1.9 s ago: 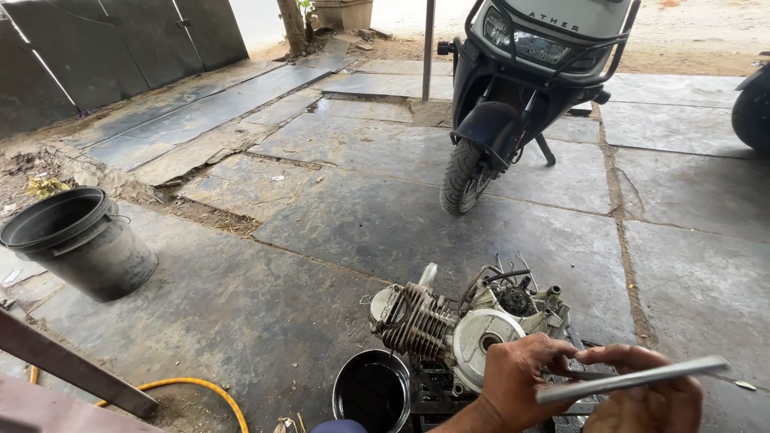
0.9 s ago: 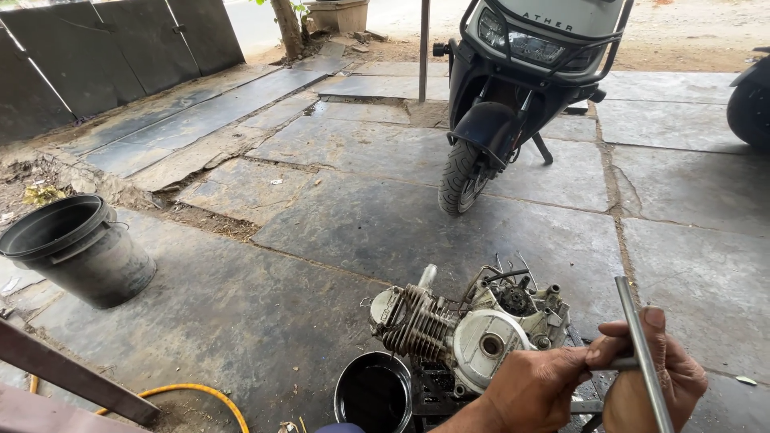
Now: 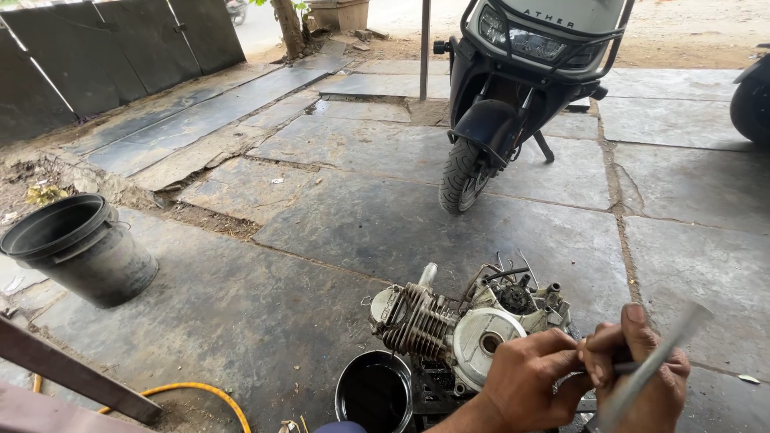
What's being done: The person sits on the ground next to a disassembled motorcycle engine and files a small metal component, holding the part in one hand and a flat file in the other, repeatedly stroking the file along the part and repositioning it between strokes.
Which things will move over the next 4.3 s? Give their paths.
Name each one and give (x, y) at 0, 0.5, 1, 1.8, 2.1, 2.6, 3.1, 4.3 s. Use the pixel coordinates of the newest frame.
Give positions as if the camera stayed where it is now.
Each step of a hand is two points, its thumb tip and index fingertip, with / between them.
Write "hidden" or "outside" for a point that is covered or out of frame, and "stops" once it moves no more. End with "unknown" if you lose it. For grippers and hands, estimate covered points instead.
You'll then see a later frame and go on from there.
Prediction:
steel T-handle socket wrench: (644, 368) (630, 363) (622, 392) (629, 356) (610, 356) (611, 359) (626, 370) (638, 345)
left hand: (592, 377)/(586, 367) (598, 382)/(566, 361) (604, 378)/(578, 363) (590, 366)/(590, 359) (598, 362)/(581, 346) (594, 374)/(577, 352) (602, 392)/(595, 371) (542, 382)/(549, 370)
right hand: (640, 314)/(601, 350) (646, 346)/(608, 343) (579, 383)/(603, 352) (646, 317)/(612, 329) (591, 364)/(594, 339) (629, 355)/(595, 363) (667, 346)/(646, 338) (640, 347)/(624, 320)

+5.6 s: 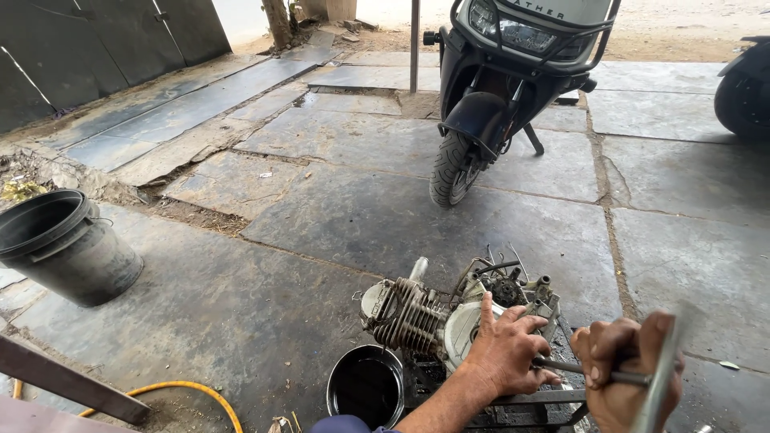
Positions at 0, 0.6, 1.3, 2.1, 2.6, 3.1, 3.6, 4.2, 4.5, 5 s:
steel T-handle socket wrench: (644, 380) (639, 358) (615, 342) (646, 386) (691, 408) (670, 429) (618, 408) (544, 385) (546, 381) (529, 368)
left hand: (554, 384)/(538, 365) (590, 373)/(570, 363) (580, 357)/(557, 346) (583, 381)/(586, 362) (549, 383)/(557, 354) (495, 390)/(534, 376) (504, 398)/(515, 394) (528, 388)/(531, 390) (529, 391)/(530, 384) (526, 375)/(520, 381)
right hand: (660, 323)/(610, 354) (669, 294)/(592, 328) (612, 351)/(613, 327) (682, 308)/(613, 333) (738, 323)/(649, 339) (702, 351)/(621, 373) (649, 352)/(586, 355) (545, 362)/(548, 348) (573, 380)/(524, 358) (551, 366)/(518, 354)

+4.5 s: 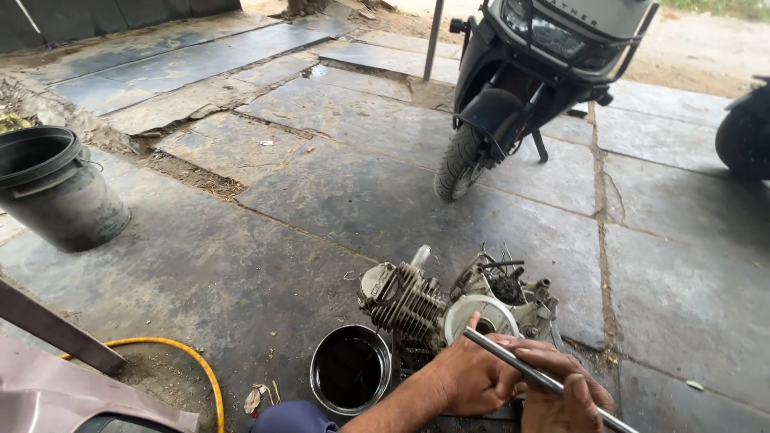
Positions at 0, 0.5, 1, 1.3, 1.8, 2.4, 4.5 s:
steel T-handle socket wrench: (541, 378) (523, 364) (550, 357) (575, 373) (538, 360) (549, 382) hidden
left hand: (520, 386)/(520, 380) (517, 371)/(509, 376) (521, 371)/(512, 369) (515, 382)/(512, 378) (527, 381)/(504, 374) (514, 393)/(507, 380) (506, 371)/(497, 375)
right hand: (576, 378)/(528, 353) (550, 364)/(517, 349) (561, 340)/(547, 368) (565, 311)/(545, 342) (535, 393)/(534, 373) (539, 382)/(537, 359) (554, 294)/(535, 282)

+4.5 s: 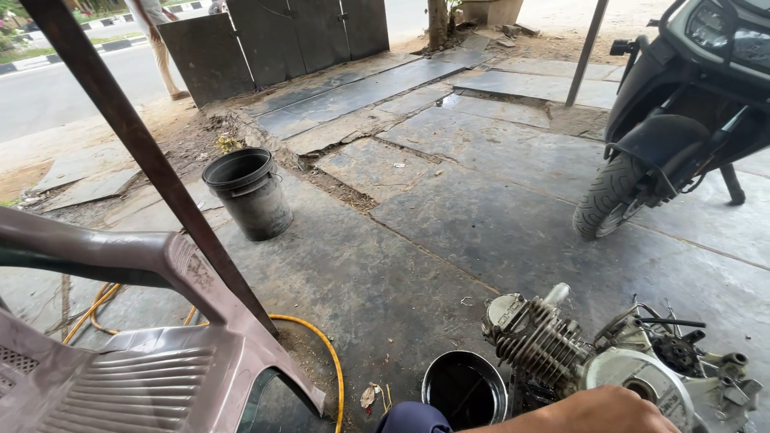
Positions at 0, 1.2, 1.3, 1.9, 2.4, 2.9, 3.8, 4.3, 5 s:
right hand: (749, 368)/(717, 347) outside outside outside outside outside outside outside outside

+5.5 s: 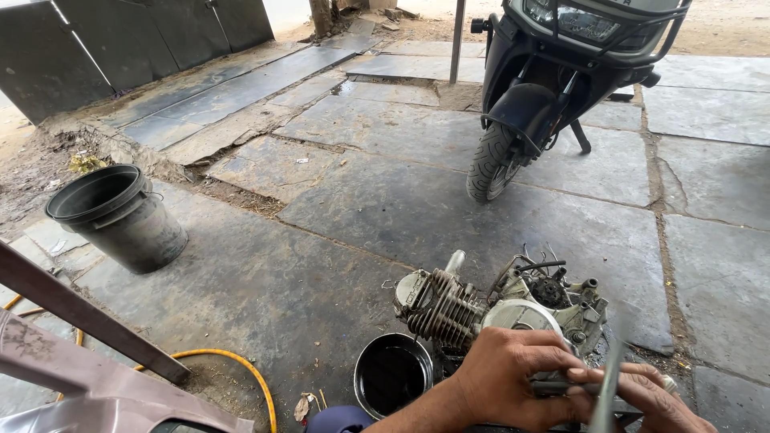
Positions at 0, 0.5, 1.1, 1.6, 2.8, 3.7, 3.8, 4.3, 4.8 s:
steel T-handle socket wrench: (604, 388) (609, 394) (623, 404) (625, 394) (652, 361) (619, 333) (590, 346) (662, 414) (565, 421)
left hand: (583, 407)/(579, 375) (581, 396)/(568, 383) (590, 396)/(578, 385) (606, 399)/(612, 378) (617, 383)/(623, 367) (603, 375)/(614, 364) (590, 378)/(589, 356) (591, 415)/(607, 408) (608, 425)/(590, 400)
right hand: (593, 422)/(596, 370) (582, 402)/(589, 372) (581, 404)/(602, 373) (594, 390)/(598, 356) (617, 379)/(622, 366) (609, 358)/(626, 355) (601, 370)/(603, 363) (599, 402)/(620, 386) (568, 429)/(579, 405)

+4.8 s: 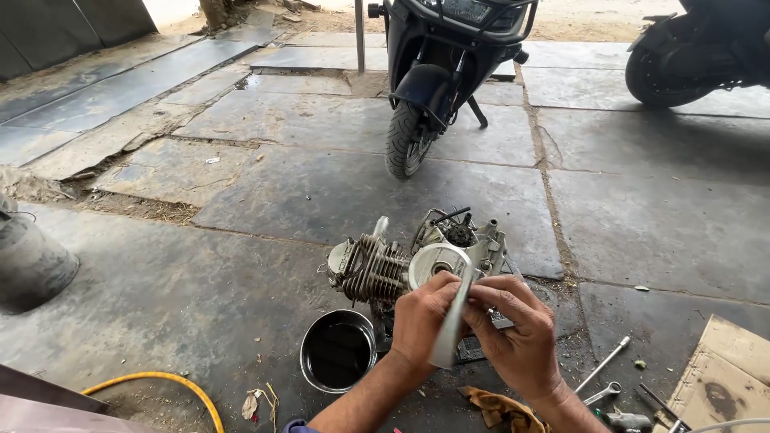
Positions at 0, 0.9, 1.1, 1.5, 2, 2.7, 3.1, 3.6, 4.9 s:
steel T-handle socket wrench: (457, 307) (505, 283) (504, 298) (510, 282) (505, 301) (499, 289) (504, 295) (497, 283) (500, 296)
left hand: (484, 300)/(474, 290) (479, 303)/(486, 284) (480, 305)/(484, 292) (489, 302)/(493, 278) (488, 312)/(472, 304) (486, 315)/(476, 294) (485, 317)/(487, 295) (494, 323)/(480, 290) (496, 316)/(486, 296)
right hand: (459, 311)/(464, 291) (481, 298)/(480, 272) (470, 309)/(474, 284) (494, 296)/(499, 278) (486, 314)/(492, 292) (487, 302)/(490, 287) (488, 304)/(484, 281) (494, 307)/(497, 293) (485, 309)/(495, 286)

